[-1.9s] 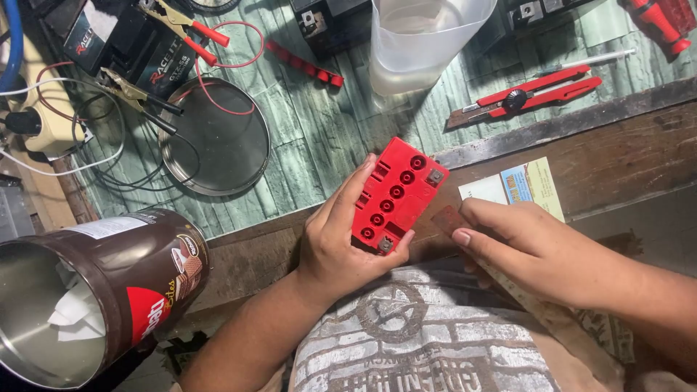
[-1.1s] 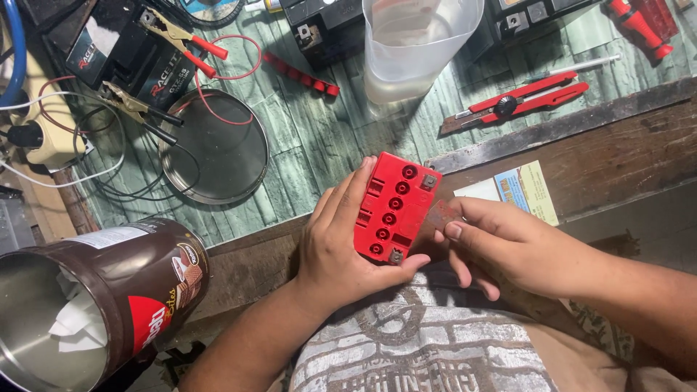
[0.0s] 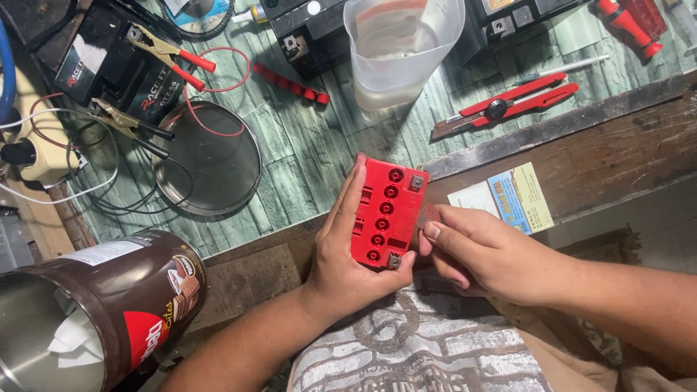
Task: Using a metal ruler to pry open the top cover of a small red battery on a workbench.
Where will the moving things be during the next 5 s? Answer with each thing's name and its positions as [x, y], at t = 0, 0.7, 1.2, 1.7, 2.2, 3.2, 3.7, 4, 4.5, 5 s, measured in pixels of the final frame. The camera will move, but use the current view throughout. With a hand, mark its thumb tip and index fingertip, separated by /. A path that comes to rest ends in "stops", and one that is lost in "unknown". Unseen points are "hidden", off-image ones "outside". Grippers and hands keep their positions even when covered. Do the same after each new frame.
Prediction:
rusty flat metal ruler: [428, 217] [428, 211] [428, 209] [429, 210] [428, 206] [426, 204] stops
left hand: [410, 251]/[359, 168] [410, 246]/[353, 169] [417, 244]/[352, 167] [414, 246]/[352, 170] [367, 245]/[358, 136] [375, 248]/[360, 138] [376, 249]/[357, 141] [376, 248]/[357, 139] [378, 247]/[357, 139] [379, 248]/[358, 146]
right hand: [429, 227]/[426, 255] [428, 219]/[426, 249] [426, 216]/[431, 245] [427, 218]/[430, 249] [428, 209]/[438, 248] [427, 206]/[436, 244] [431, 205]/[433, 245] [424, 203]/[434, 243] [425, 203]/[438, 239] [429, 203]/[432, 240]

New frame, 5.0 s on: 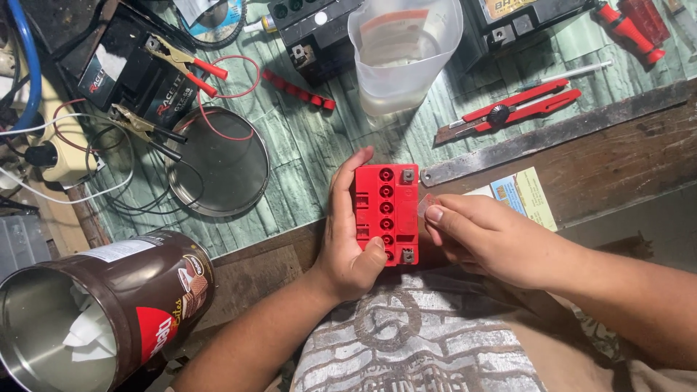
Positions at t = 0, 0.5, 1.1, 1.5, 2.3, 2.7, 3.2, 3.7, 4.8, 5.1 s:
rusty flat metal ruler: [427, 206] [447, 201] [430, 204] [437, 207] [425, 203] stops
left hand: [381, 252]/[362, 153] [377, 245]/[361, 163] [377, 244]/[361, 163] [377, 246]/[359, 164] [379, 246]/[357, 164] [379, 246]/[357, 164] [380, 246]/[356, 164] [381, 246]/[357, 163] [380, 247]/[361, 165] [380, 237]/[358, 161]
right hand: [431, 208]/[434, 245] [447, 205]/[461, 247] [437, 204]/[431, 245] [444, 216]/[456, 225] [426, 207]/[434, 238] [431, 204]/[437, 236] [429, 203]/[433, 236] [428, 207]/[443, 241] [423, 208]/[432, 239] [427, 202]/[437, 241]

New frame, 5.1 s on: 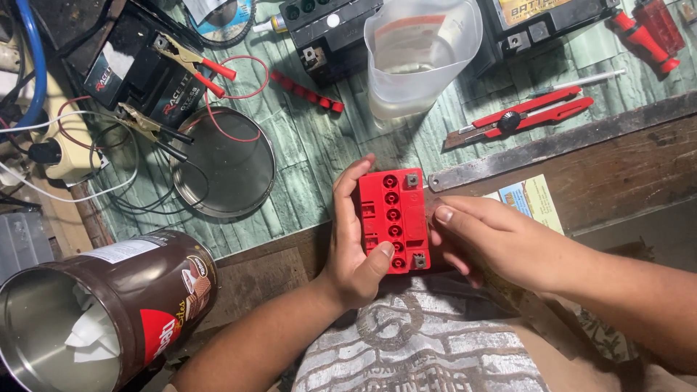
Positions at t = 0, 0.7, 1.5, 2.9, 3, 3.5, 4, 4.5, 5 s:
rusty flat metal ruler: [433, 207] [430, 209] [431, 207] [437, 204] [435, 205] [431, 205] [430, 205] [430, 204] [457, 199]
left hand: [389, 245]/[367, 166] [390, 235]/[372, 159] [391, 238]/[370, 160] [388, 230]/[368, 165] stops
right hand: [436, 208]/[445, 248] [434, 207]/[438, 250] [432, 210]/[437, 234] [437, 212]/[466, 237] [434, 214]/[460, 239] [434, 209]/[438, 247] [431, 206]/[440, 245] [430, 206]/[440, 245] [458, 204]/[481, 238]

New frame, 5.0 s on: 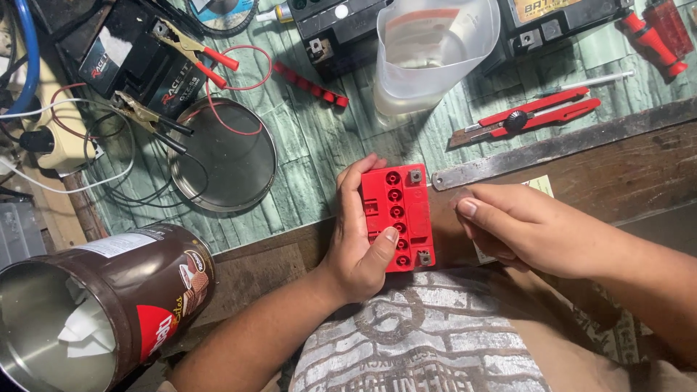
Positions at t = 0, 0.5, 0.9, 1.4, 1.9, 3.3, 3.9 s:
small red battery: [397, 217] [397, 217] [396, 217] [402, 222] [400, 224] [388, 221] [382, 220]
rusty flat metal ruler: [461, 199] [445, 205] [455, 213] [459, 230] [457, 245] [421, 259] [407, 259]
left hand: [393, 231]/[371, 159] [392, 232]/[373, 160] [391, 231]/[370, 160] [394, 230]/[402, 148] [388, 225]/[396, 165] [382, 220]/[396, 183] [360, 210]/[340, 171]
right hand: [461, 204]/[483, 239] [453, 203]/[457, 241] [458, 198]/[466, 238] [470, 248]/[467, 266] [461, 264]/[460, 268] [427, 262]/[459, 290] [409, 261]/[435, 295]

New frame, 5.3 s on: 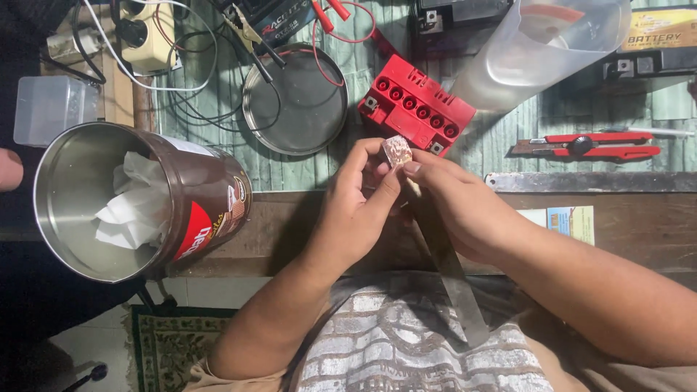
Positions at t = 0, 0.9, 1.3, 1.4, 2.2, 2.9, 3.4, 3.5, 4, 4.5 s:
small red battery: [416, 109] [416, 109] [422, 125] [421, 125] [418, 143] [415, 179] stops
rusty flat metal ruler: [435, 236] [400, 238] [370, 191] [366, 185] [365, 163] [376, 190] stops
left hand: [398, 171]/[396, 154] [390, 148]/[397, 159] [384, 153]/[391, 168] [378, 149]/[382, 167] [365, 170]/[375, 178] [374, 193]/[382, 225] [374, 192]/[383, 223] [373, 192]/[382, 223] [375, 193]/[382, 223] [381, 192]/[384, 224]
right hand: [407, 168]/[379, 165] [450, 173]/[467, 102] [420, 189]/[453, 112] [417, 188]/[451, 113] [408, 204]/[412, 92] [394, 232]/[415, 128] [393, 229]/[414, 128] [393, 233]/[416, 127] stops

